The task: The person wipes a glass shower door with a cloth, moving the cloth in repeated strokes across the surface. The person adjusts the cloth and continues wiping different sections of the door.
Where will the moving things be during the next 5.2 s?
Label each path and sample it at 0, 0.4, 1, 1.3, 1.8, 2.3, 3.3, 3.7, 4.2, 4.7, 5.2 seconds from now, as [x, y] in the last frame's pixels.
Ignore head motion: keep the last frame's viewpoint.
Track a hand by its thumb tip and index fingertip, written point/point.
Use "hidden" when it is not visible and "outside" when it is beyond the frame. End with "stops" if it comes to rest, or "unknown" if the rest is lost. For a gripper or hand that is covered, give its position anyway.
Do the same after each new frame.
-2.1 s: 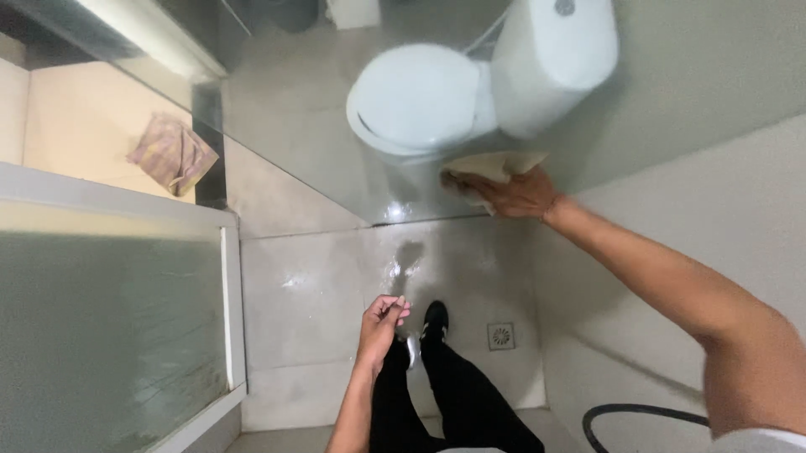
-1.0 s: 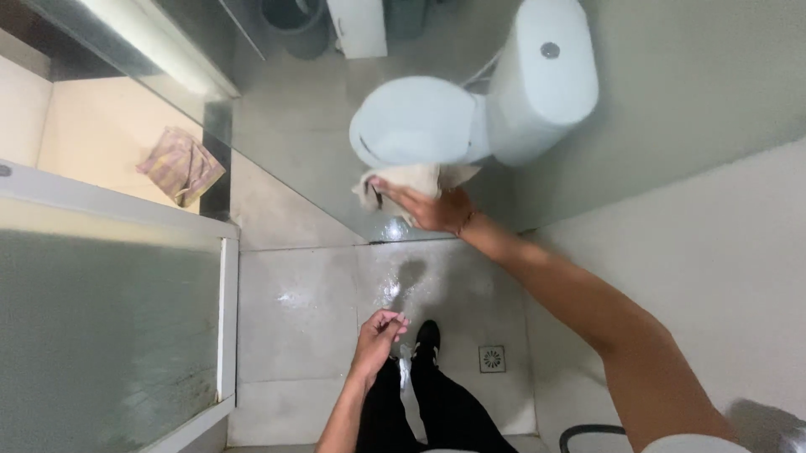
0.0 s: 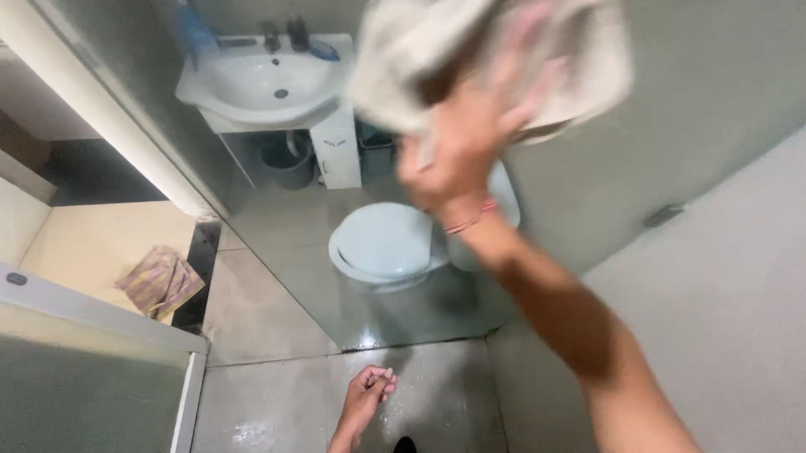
beige cleaning cloth: [485, 63] [353, 273] [490, 78] [348, 129] [360, 256] [394, 47] [454, 95] [374, 271] [591, 78] [497, 244] [705, 66]
left hand: [389, 376]/[393, 380] [368, 382]/[375, 386] [356, 380]/[364, 382] [343, 379]/[352, 379] [322, 387]/[330, 388] [334, 374]/[341, 376] [364, 355]/[372, 360] [370, 345]/[377, 347] [386, 352]/[391, 358] [384, 361]/[389, 365] [402, 361]/[407, 368]
right hand: [413, 119]/[417, 115] [351, 292]/[330, 265] [420, 131]/[435, 65] [301, 189]/[300, 161] [349, 272]/[335, 249] [290, 79]/[304, 63] [388, 156]/[394, 91] [379, 284]/[351, 271] [515, 137]/[579, 63] [467, 260]/[476, 233] [615, 107]/[701, 62]

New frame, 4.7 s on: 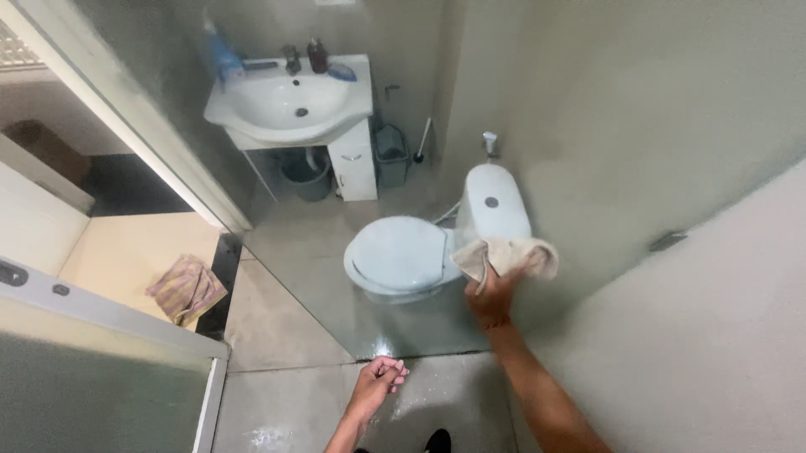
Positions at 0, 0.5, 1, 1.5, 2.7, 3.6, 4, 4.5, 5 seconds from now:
beige cleaning cloth: [506, 258] [690, 103] [572, 262] [657, 223] [645, 169] [477, 176] [423, 96] [360, 300] [289, 137]
left hand: [399, 368]/[403, 373] [416, 368]/[421, 375] [475, 398]/[478, 402] [473, 406]/[476, 409] [470, 406]/[471, 412] [452, 421]/[453, 426] [444, 421]/[442, 426] [403, 423]/[407, 424] [377, 416]/[382, 417]
right hand: [477, 273]/[486, 248] [612, 136]/[685, 100] [554, 261]/[579, 258] [638, 209]/[635, 217] [540, 217]/[618, 192] [441, 213]/[464, 164] [350, 146]/[356, 95] [360, 311]/[333, 303] [221, 179]/[205, 142]

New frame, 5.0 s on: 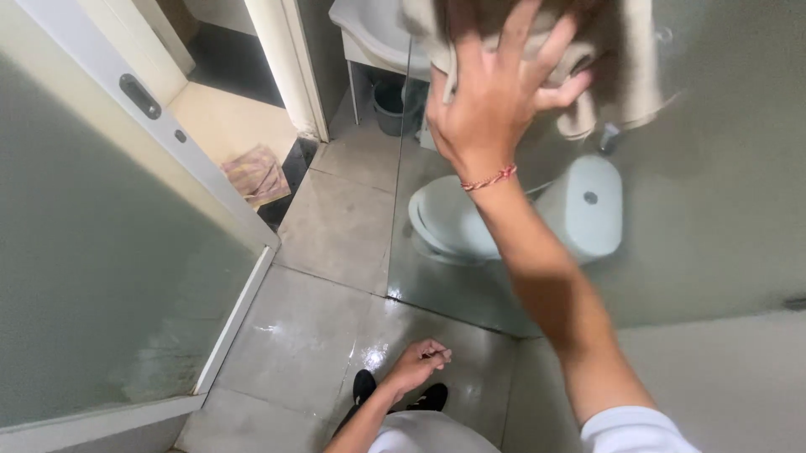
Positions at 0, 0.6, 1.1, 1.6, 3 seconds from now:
beige cleaning cloth: [542, 53] [420, 252] [476, 249] hidden hidden
left hand: [445, 358]/[447, 359] [422, 369]/[424, 372] [414, 353]/[422, 348] [443, 333]/[446, 335] [465, 337]/[460, 337]
right hand: [437, 73]/[454, 25] [418, 266]/[409, 252] [469, 272]/[462, 256] unknown

